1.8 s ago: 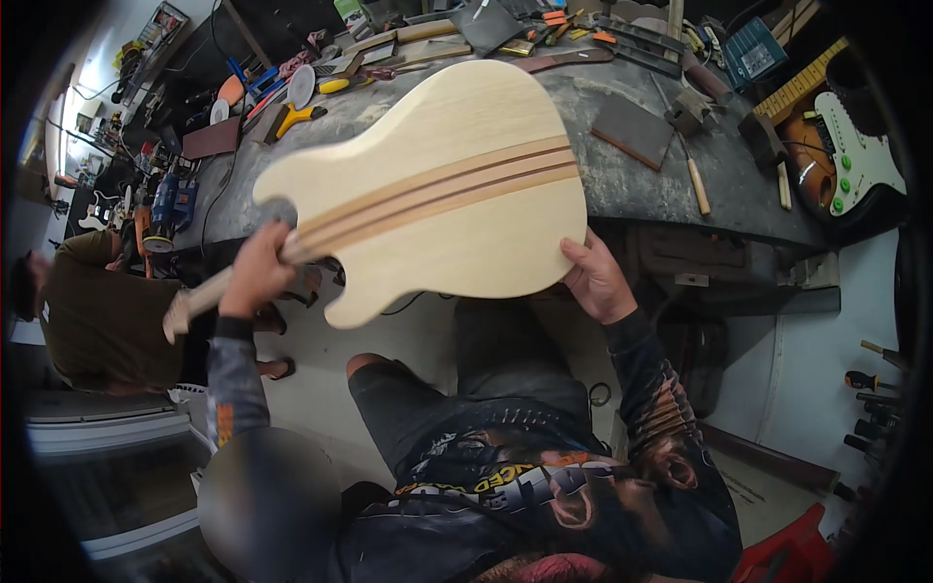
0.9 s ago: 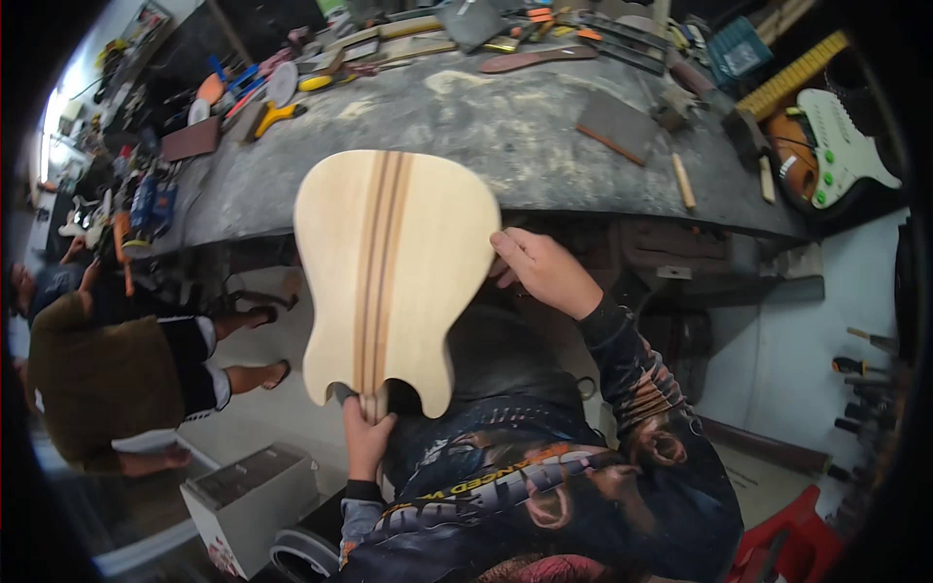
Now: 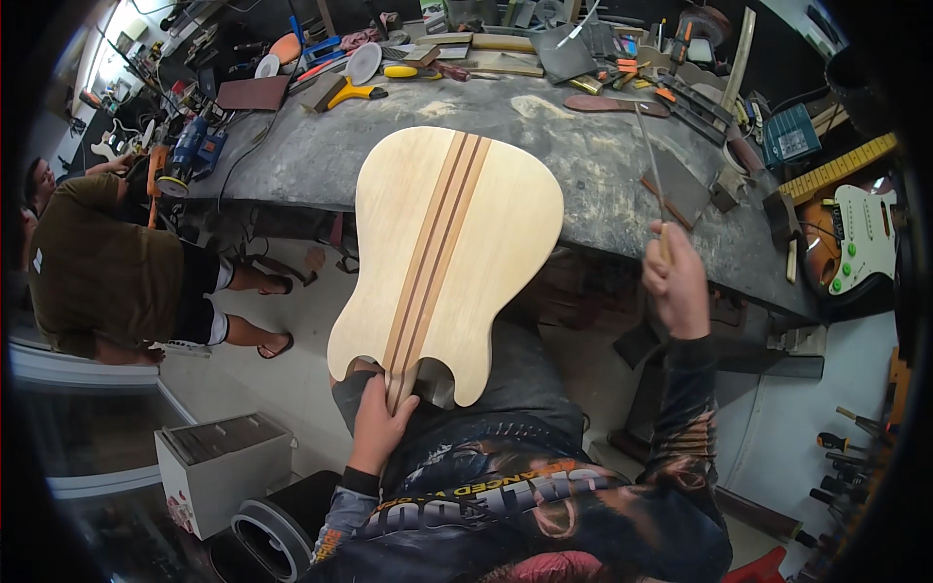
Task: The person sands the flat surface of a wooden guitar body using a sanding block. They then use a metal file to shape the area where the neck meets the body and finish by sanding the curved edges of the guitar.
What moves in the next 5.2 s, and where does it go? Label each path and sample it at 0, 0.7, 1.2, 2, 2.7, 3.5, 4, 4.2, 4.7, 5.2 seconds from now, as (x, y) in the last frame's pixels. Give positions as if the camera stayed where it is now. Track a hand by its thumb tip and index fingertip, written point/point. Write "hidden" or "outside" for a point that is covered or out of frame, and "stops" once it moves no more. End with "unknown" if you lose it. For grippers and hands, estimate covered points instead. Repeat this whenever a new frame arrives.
unfinished wooden guitar with striped center: (436, 255) (439, 235) (448, 220) (451, 211) (457, 215) (449, 216) (450, 213) (447, 217) (444, 218) (429, 260)
metal file with wooden handle: (657, 189) (438, 176) (479, 199) (495, 166) (498, 153) (487, 160) (478, 157) (464, 125) (444, 133) (298, 340)
left hand: (411, 397)/(388, 383) (395, 263)/(396, 221) (417, 293)/(434, 248) (437, 234)/(458, 206) (451, 220)/(465, 193) (427, 245)/(450, 212) (419, 226)/(436, 209) (417, 194)/(433, 177) (402, 179)/(408, 173) (318, 370)/(325, 377)
right hand: (671, 224)/(648, 225) (494, 192)/(520, 166) (519, 201)/(531, 186) (525, 199)/(531, 172) (525, 198)/(534, 172) (524, 196)/(528, 184) (524, 197)/(530, 185) (525, 197)/(531, 186) (526, 195)/(530, 184) (480, 154)/(475, 144)

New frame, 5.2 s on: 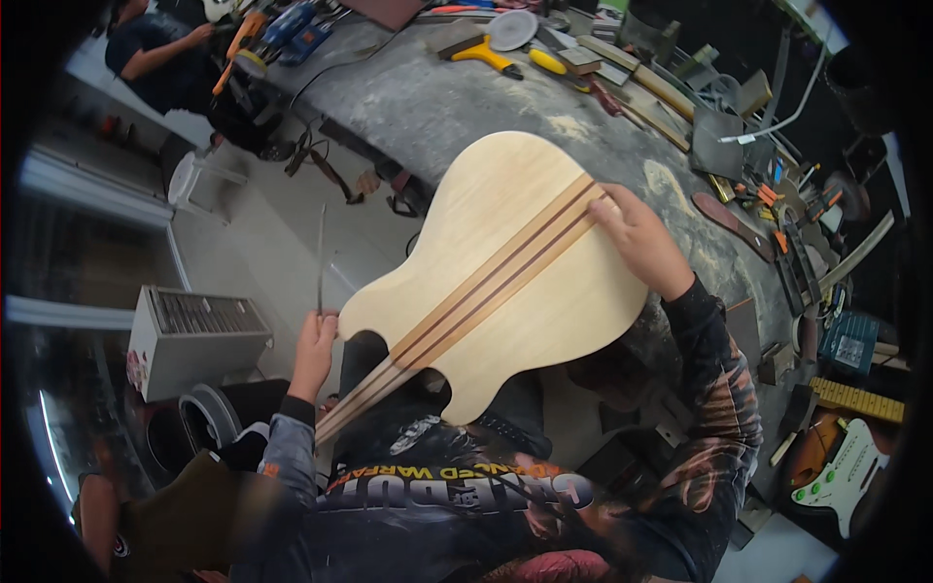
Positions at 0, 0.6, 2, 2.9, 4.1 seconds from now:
unfinished wooden guitar with striped center: (488, 277) (526, 291) (582, 302) (540, 292) (551, 297)
metal file with wooden handle: (321, 277) (309, 201) (411, 220) (378, 231) (540, 281)
left hand: (327, 312)/(331, 320) (343, 257)/(337, 259) (430, 277)/(425, 272) (406, 276)/(397, 279) (464, 335)/(485, 306)
right hand: (596, 205)/(594, 186) (705, 267)/(683, 242) (696, 300)/(703, 284) (611, 255)/(641, 244) (640, 283)/(653, 269)

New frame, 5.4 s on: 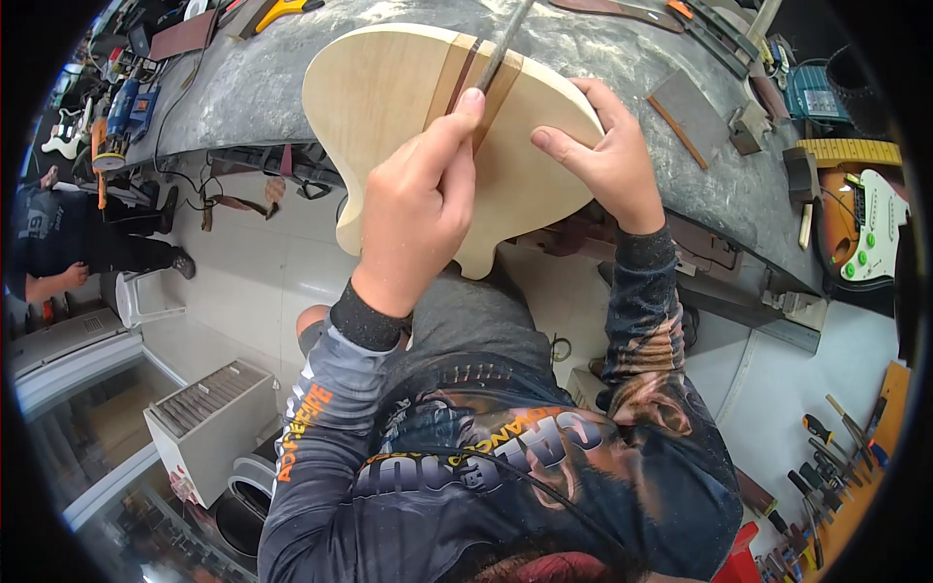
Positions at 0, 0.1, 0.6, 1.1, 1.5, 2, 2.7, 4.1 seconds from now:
unfinished wooden guitar with striped center: (481, 146) (452, 138) (453, 144) (452, 142) (455, 137) (455, 108) (454, 134) (452, 140)
metal file with wooden handle: (496, 61) (513, 91) (552, 135) (546, 91) (542, 104) (528, 42) (521, 94) (508, 96)
left hand: (461, 169)/(485, 101) (471, 191)/(498, 129) (485, 232)/(519, 175) (482, 212)/(511, 148) (478, 223)/(507, 158) (484, 170)/(511, 102) (459, 212)/(487, 140) (450, 206)/(460, 151)
right hand: (533, 135)/(550, 95) (535, 139)/(552, 99) (540, 143)/(558, 101) (539, 141)/(555, 102) (542, 140)/(560, 101) (540, 139)/(559, 102) (547, 135)/(564, 100) (519, 108)/(542, 81)

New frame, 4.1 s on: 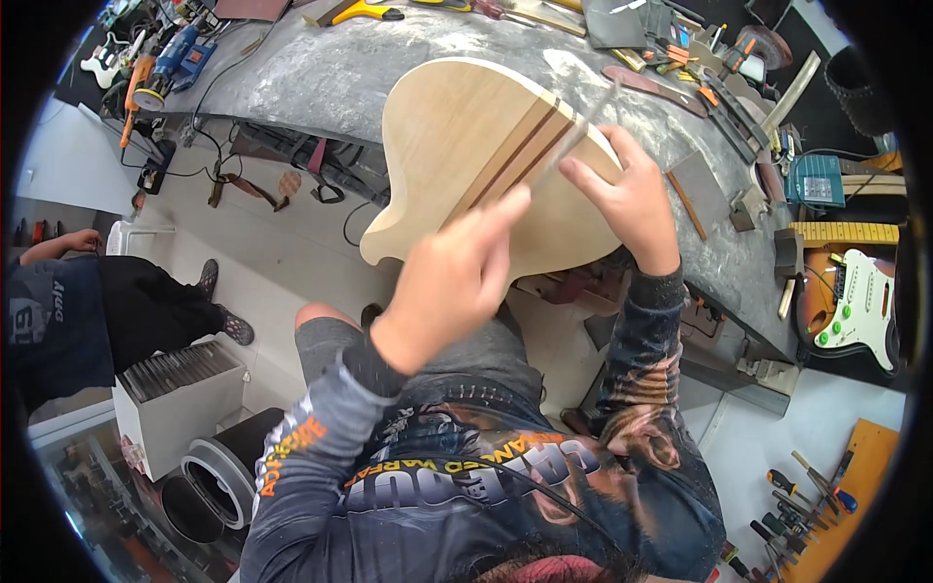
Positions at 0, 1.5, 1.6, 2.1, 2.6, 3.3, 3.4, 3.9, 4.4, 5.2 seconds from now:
unfinished wooden guitar with striped center: (499, 175) (487, 196) (488, 196) (497, 193) (498, 198) (496, 195) (498, 193) (504, 184) (512, 181) (508, 172)
metal file with wooden handle: (564, 149) (453, 49) (446, 41) (450, 101) (427, 110) (415, 126) (435, 139) (509, 124) (525, 98) (581, 135)
left hand: (493, 231)/(516, 185) (433, 149)/(442, 105) (429, 139)/(437, 96) (428, 178)/(434, 138) (409, 192)/(412, 154) (411, 210)/(411, 173) (418, 230)/(417, 189) (464, 209)/(484, 165) (492, 185)/(515, 133) (519, 225)/(547, 177)
right hand: (564, 160)/(584, 141) (570, 162)/(592, 144) (570, 160)/(590, 142) (576, 163)/(594, 144) (577, 162)/(595, 144) (576, 162)/(594, 145) (574, 161)/(592, 143) (580, 165)/(594, 146) (585, 174)/(598, 145) (589, 190)/(604, 152)

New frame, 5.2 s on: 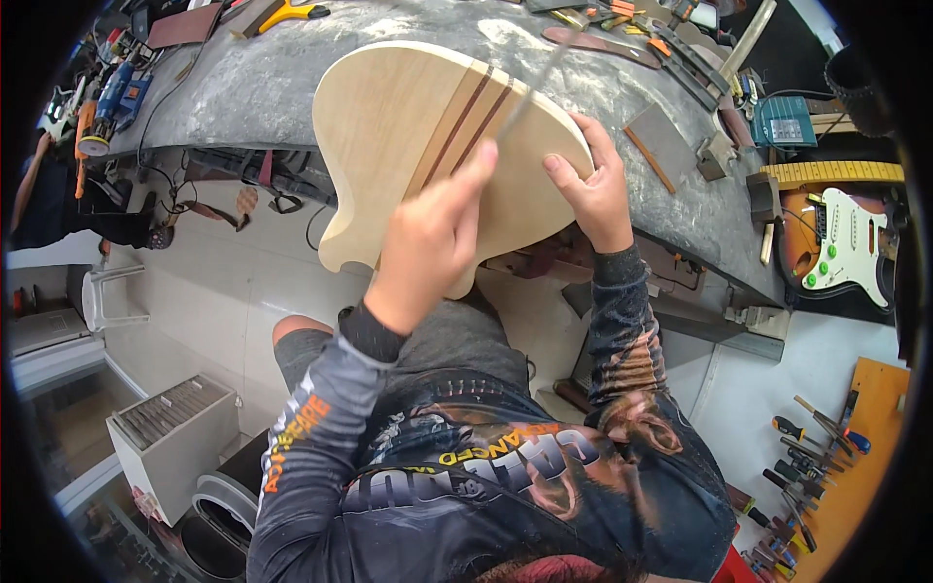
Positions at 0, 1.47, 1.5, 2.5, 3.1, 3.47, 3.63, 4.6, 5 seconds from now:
unfinished wooden guitar with striped center: (455, 153) (461, 173) (460, 171) (460, 175) (460, 178) (458, 178) (456, 179) (434, 204) (406, 217)
metal file with wooden handle: (525, 102) (440, 98) (437, 91) (339, 43) (339, 100) (322, 98) (328, 111) (248, 215) (305, 225)
left hand: (473, 206)/(494, 151) (417, 173)/(408, 118) (412, 163)/(405, 109) (360, 124)/(352, 91) (361, 174)/(359, 143) (353, 173)/(352, 141) (354, 181)/(350, 148) (282, 257)/(273, 237) (331, 287)/(320, 265)
right hand: (542, 159)/(555, 117) (559, 150)/(567, 120) (562, 150)/(569, 121) (573, 144)/(582, 118) (577, 144)/(582, 120) (579, 142)/(583, 120) (577, 143)/(581, 120) (523, 109)/(523, 41) (364, 148)/(320, 128)

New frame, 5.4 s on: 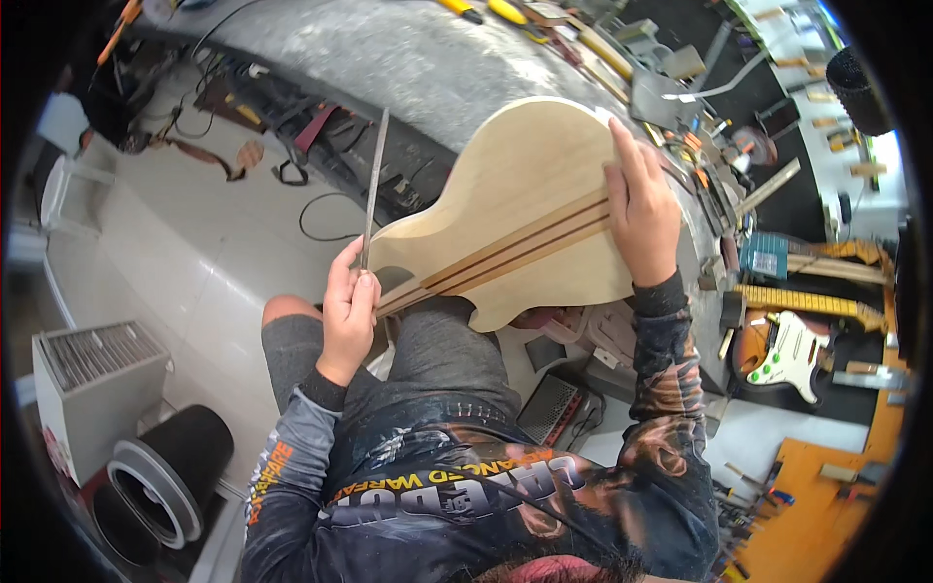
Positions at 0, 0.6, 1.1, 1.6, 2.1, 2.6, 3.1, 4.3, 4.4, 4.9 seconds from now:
unfinished wooden guitar with striped center: (518, 245) (542, 219) (549, 216) (546, 219) (554, 221) (565, 222) (576, 222) (544, 221) (540, 222) (532, 223)
metal file with wooden handle: (373, 197) (606, 261) (636, 226) (633, 154) (638, 165) (637, 196) (649, 161) (633, 145) (625, 170) (613, 102)
left hand: (365, 272)/(362, 236) (531, 334)/(576, 295) (583, 286)/(614, 245) (585, 213)/(601, 182) (584, 224)/(612, 185) (577, 252)/(612, 218) (592, 229)/(621, 192) (590, 185)/(603, 158) (577, 216)/(586, 190) (569, 149)/(585, 124)
right hand: (609, 167)/(613, 124) (613, 250)/(617, 226) stops

